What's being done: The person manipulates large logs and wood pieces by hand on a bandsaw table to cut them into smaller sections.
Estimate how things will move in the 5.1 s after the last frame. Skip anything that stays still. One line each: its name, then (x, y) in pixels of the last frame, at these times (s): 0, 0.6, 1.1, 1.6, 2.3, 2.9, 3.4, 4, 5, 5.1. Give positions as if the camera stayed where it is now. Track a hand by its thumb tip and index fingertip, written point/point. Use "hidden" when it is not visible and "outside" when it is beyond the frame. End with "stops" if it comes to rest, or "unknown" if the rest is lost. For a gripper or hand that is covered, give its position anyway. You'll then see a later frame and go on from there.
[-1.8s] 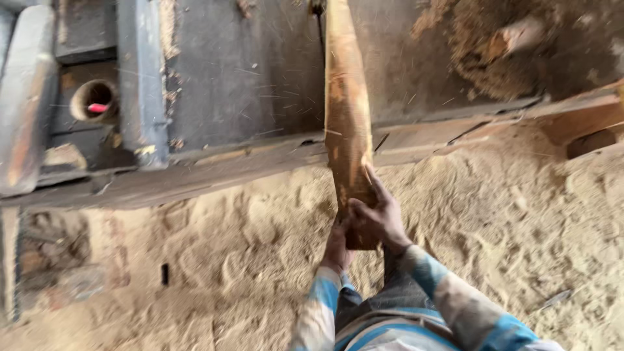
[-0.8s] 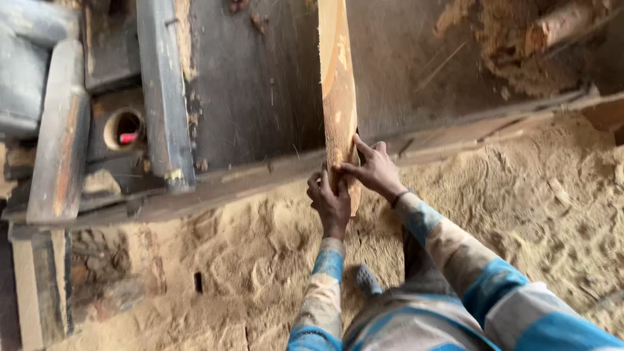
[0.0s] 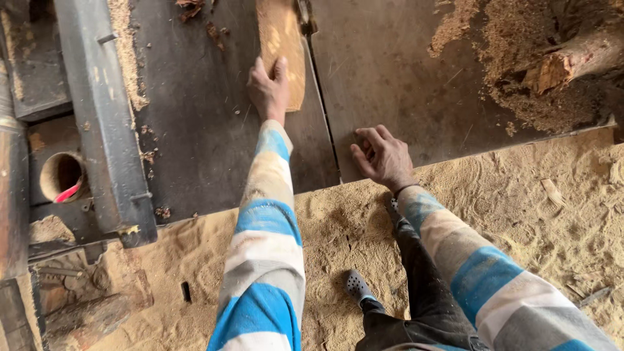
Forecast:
tapered orange-brown wood slab: (278, 29) (330, 155) (343, 177) (332, 95) outside (339, 53) (328, 169) (314, 80) outside outside
left hand: (284, 63)/(260, 60) (342, 226)/(340, 221) (358, 231)/(377, 224) (350, 168)/(351, 188) (328, 139)/(327, 151) (345, 175)/(324, 165) (344, 262)/(328, 234) (327, 136)/(310, 141) (405, 161)/(396, 147) (453, 142)/(444, 129)
right hand: (355, 147)/(360, 134) (353, 234)/(372, 189) (384, 267)/(395, 240) (366, 166)/(381, 136) (335, 15)/outside (364, 134)/(379, 97) (355, 250)/(363, 213) (389, 141)/(391, 133) (394, 131)/(393, 126) (459, 128)/(458, 121)

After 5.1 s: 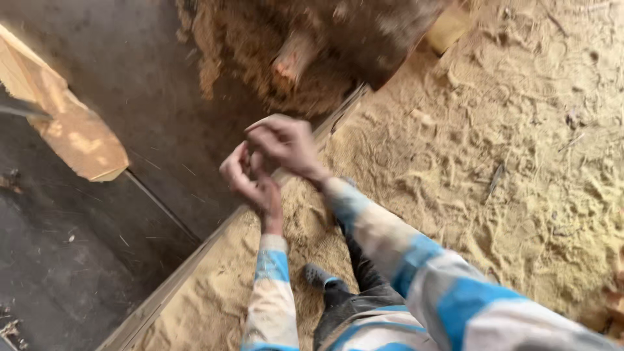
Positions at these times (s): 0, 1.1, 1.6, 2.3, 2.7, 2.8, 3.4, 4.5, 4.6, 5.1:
large bark-covered log with branch stub: (356, 29) outside (289, 52) (247, 41) outside outside outside outside stops
yellow plank with bark edge: (449, 27) (449, 27) (449, 27) (449, 27) (449, 27) (449, 27) (449, 27) outside outside outside
left hand: (256, 153)/(246, 144) (364, 33)/outside (286, 88)/(232, 70) (284, 104)/(226, 88) (301, 68)/(254, 35) (304, 38)/(259, 1) (296, 27)/outside (401, 75)/(369, 73) (395, 76)/(362, 85) (365, 42)/(367, 56)
right hand: (258, 136)/(254, 129) outside/(406, 38) (373, 76)/(380, 107) (383, 56)/(385, 50) outside outside outside (410, 83)/(412, 89) (411, 83)/(407, 88) (391, 100)/(381, 98)

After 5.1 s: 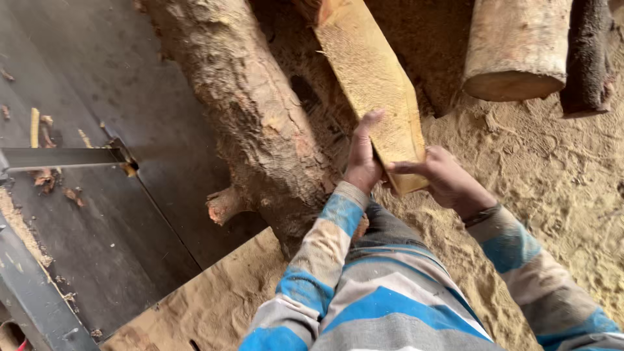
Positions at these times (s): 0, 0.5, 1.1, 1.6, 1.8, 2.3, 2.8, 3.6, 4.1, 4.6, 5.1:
yellow plank with bark edge: (363, 63) (392, 64) (231, 220) (281, 184) (292, 176) (269, 304) (288, 283) outside outside outside outside
left hand: (378, 112)/(385, 111) (439, 100)/(420, 96) (241, 271)/(242, 219) (297, 245)/(283, 219) (299, 226)/(297, 208) outside/(268, 324) outside/(294, 333) outside outside outside outside
right hand: (398, 167)/(391, 159) (461, 152)/(429, 149) (241, 341)/(215, 311) (304, 280)/(286, 270) (310, 252)/(296, 243) outside (304, 346)/(298, 332) outside outside outside outside

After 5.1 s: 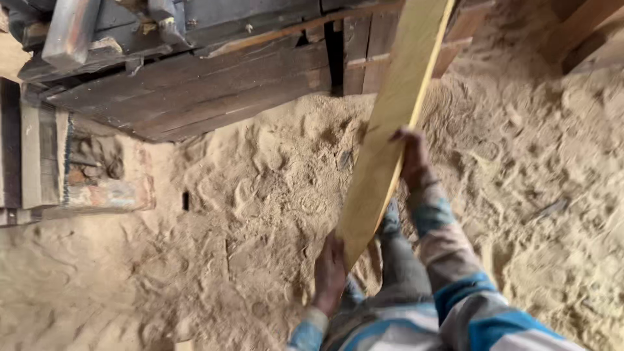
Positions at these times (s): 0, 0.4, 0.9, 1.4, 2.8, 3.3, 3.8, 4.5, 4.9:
yellow plank with bark edge: (400, 102) (348, 120) (349, 74) (359, 11) outside outside outside outside outside
left hand: (345, 247)/(338, 230) (362, 227)/(367, 228) (384, 181)/(390, 186) (380, 89)/(403, 93) (338, 45)/(310, 11) (388, 63)/(367, 42) (385, 85)/(364, 56) (357, 7)/outside (358, 16)/(335, 10)
right hand: (404, 130)/(396, 125) (341, 145)/(361, 124) (380, 131)/(388, 109) (394, 100)/(406, 61) (317, 12)/outside (366, 45)/(371, 18) (378, 56)/(380, 38) outside outside

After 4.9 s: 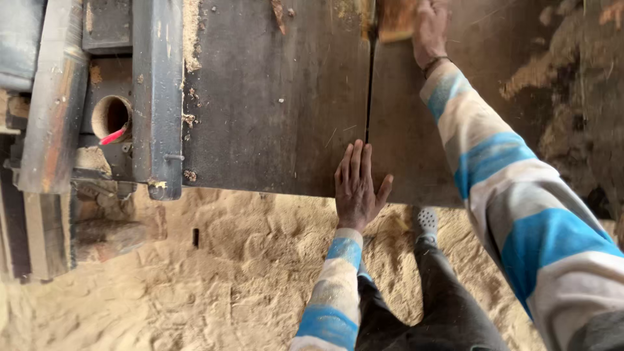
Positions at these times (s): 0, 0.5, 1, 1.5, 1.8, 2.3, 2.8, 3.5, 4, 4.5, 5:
large bark-covered log with branch stub: (605, 98) (605, 98) outside (567, 106) (542, 116) (575, 125) (533, 142) (515, 110) (460, 145) (417, 178) (426, 160)
yellow plank with bark edge: (397, 18) outside outside hidden hidden hidden hidden hidden hidden hidden hidden
left hand: (388, 174)/(363, 144) (411, 155)/(384, 126) outside (604, 246)/(575, 224) (508, 226)/(494, 217) (524, 226)/(516, 219) (500, 248)/(480, 209) (459, 223)/(449, 209) (344, 304)/(343, 287) (289, 342)/(294, 323) (300, 318)/(302, 302)
right hand: outside/(423, 13) (494, 246)/(489, 232) outside outside outside outside outside/(603, 230) (620, 228)/(592, 216) (526, 316)/(497, 282) outside/(472, 321) (478, 332)/(460, 296)

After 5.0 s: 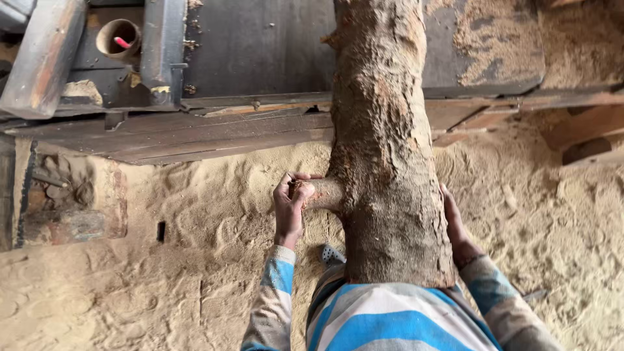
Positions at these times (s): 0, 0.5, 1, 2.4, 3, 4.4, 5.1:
large bark-covered log with branch stub: (382, 107) (377, 98) (377, 90) (374, 49) (376, 47) (372, 22) (368, 9)
left hand: (306, 187)/(306, 182) (307, 179)/(306, 173) (308, 170)/(307, 167) (310, 122)/(307, 119) (309, 111)/(309, 109) (309, 80)/(308, 79) (310, 71)/(308, 70)
right hand: (447, 190)/(429, 186) (446, 179)/(442, 172) (445, 173)/(442, 170) (439, 125)/(432, 127) (436, 113)/(429, 119) (416, 92)/(414, 96) (416, 84)/(415, 90)

